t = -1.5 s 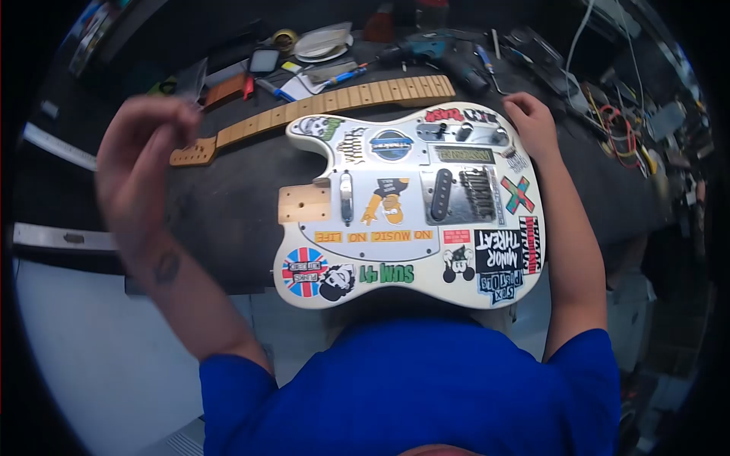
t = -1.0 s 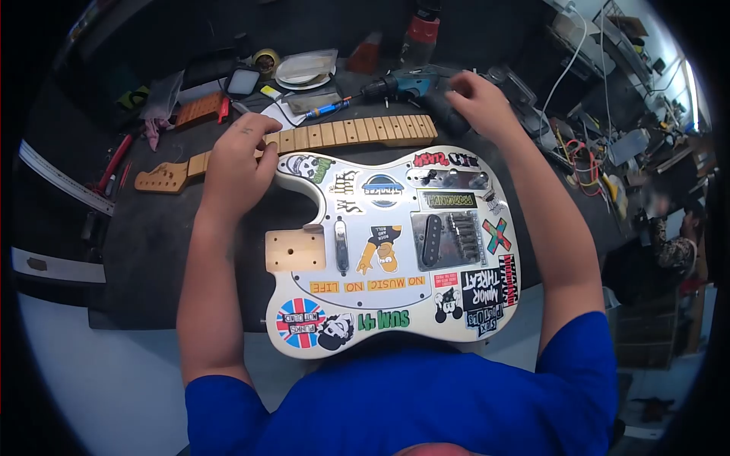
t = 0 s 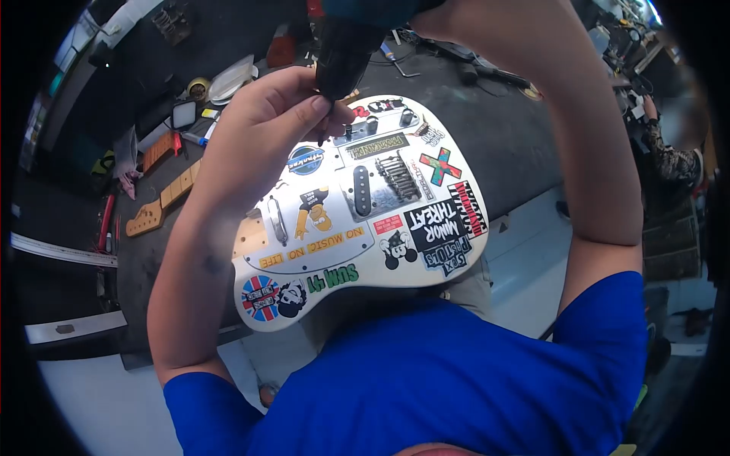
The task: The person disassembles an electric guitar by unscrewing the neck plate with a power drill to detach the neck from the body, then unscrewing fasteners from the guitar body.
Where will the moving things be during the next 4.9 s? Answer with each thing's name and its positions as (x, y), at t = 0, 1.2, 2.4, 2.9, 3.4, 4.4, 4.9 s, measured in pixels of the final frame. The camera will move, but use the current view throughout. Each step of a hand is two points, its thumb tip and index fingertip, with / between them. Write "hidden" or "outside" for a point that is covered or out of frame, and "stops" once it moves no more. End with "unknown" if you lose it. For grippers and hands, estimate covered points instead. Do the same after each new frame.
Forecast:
teal cordless drill: (354, 28) (419, 51) (417, 67) (428, 51) (402, 76) (413, 54) (512, 73)
left hand: (330, 103)/(343, 81) (397, 140)/(404, 116) (362, 153)/(372, 130) (351, 180)/(369, 154) (354, 174)/(371, 166) (353, 180)/(373, 162) (254, 118)/(258, 102)
right hand: (430, 1)/outside (448, 52)/outside (438, 58)/outside (443, 21)/outside (415, 56)/outside (429, 68)/outside (508, 50)/(506, 40)

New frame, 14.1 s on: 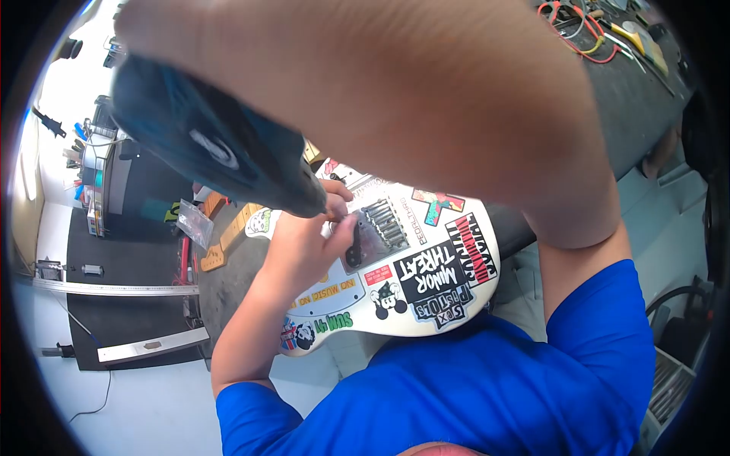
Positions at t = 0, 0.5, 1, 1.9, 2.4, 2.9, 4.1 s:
teal cordless drill: hidden hidden (227, 139) (217, 208) stops
left hand: (348, 219)/(341, 217) (420, 81)/(432, 65) (313, 209)/(320, 192) (326, 244)/(331, 234) (325, 244)/(330, 233) (326, 243)/(329, 230) (332, 251)/(333, 229)

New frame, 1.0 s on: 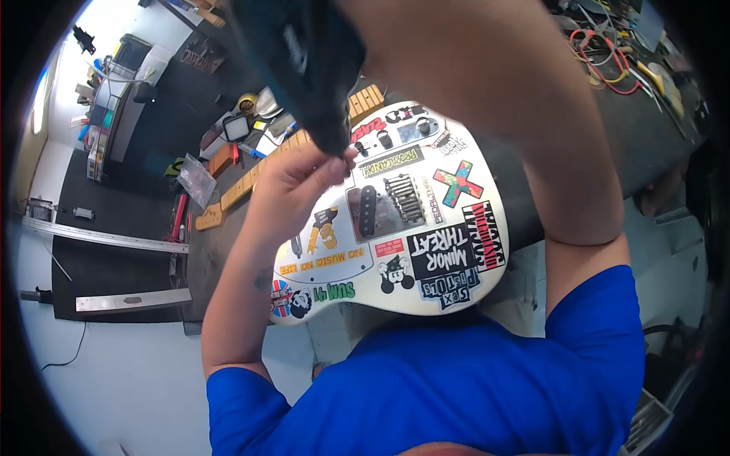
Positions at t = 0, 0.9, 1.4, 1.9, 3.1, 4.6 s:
teal cordless drill: (299, 63) (262, 133) (260, 134) (260, 134) (258, 139) (222, 178)
left hand: (340, 168)/(349, 154) (343, 208)/(351, 199) (343, 208)/(349, 197) (343, 207)/(349, 195) (348, 217)/(352, 195) (348, 216)/(347, 197)
right hand: (373, 9)/outside (308, 140)/(250, 84) (301, 152)/(253, 93) (295, 160)/(252, 93) (283, 186)/(251, 107) (253, 189)/(231, 94)

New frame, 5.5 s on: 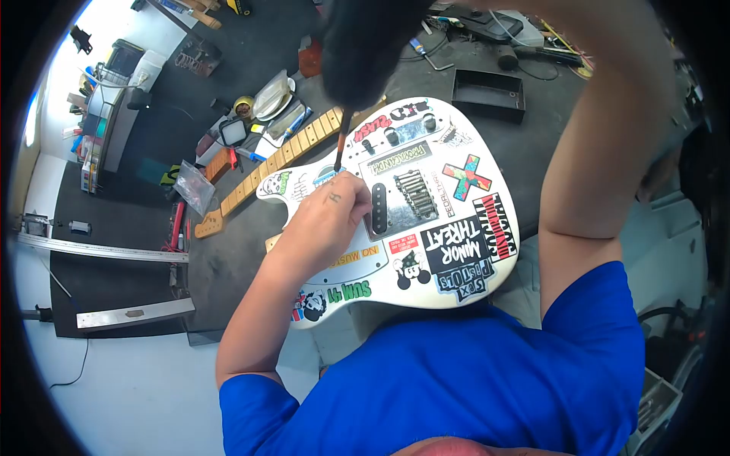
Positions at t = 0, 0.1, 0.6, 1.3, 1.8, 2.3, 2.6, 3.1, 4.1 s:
teal cordless drill: (365, 46) (405, 7) outside (295, 149) (291, 160) (287, 167) stops
left hand: (360, 201)/(359, 196) (351, 194)/(350, 186) (487, 72)/(489, 56) (380, 219)/(388, 210) (379, 220)/(383, 213) (375, 219)/(379, 205) (376, 224)/(381, 207) stops

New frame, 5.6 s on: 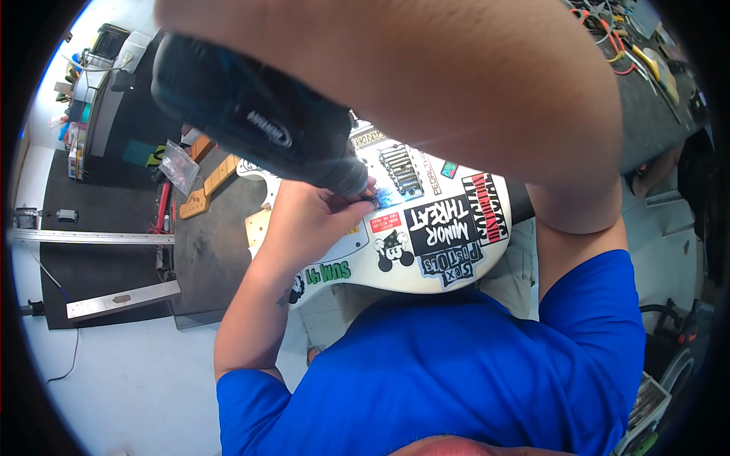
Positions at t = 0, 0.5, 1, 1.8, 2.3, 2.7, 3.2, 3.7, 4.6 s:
teal cordless drill: (253, 114) outside hidden (370, 7) (325, 30) (313, 39) (332, 35) (351, 53) (354, 54)
left hand: (367, 206)/(366, 184) (366, 204)/(373, 190) (468, 39)/(470, 30) (354, 117)/(367, 80) (387, 130)/(397, 119) (386, 132)/(390, 125) (387, 137)/(390, 126) (385, 144)/(392, 127) (370, 150)/(381, 140)

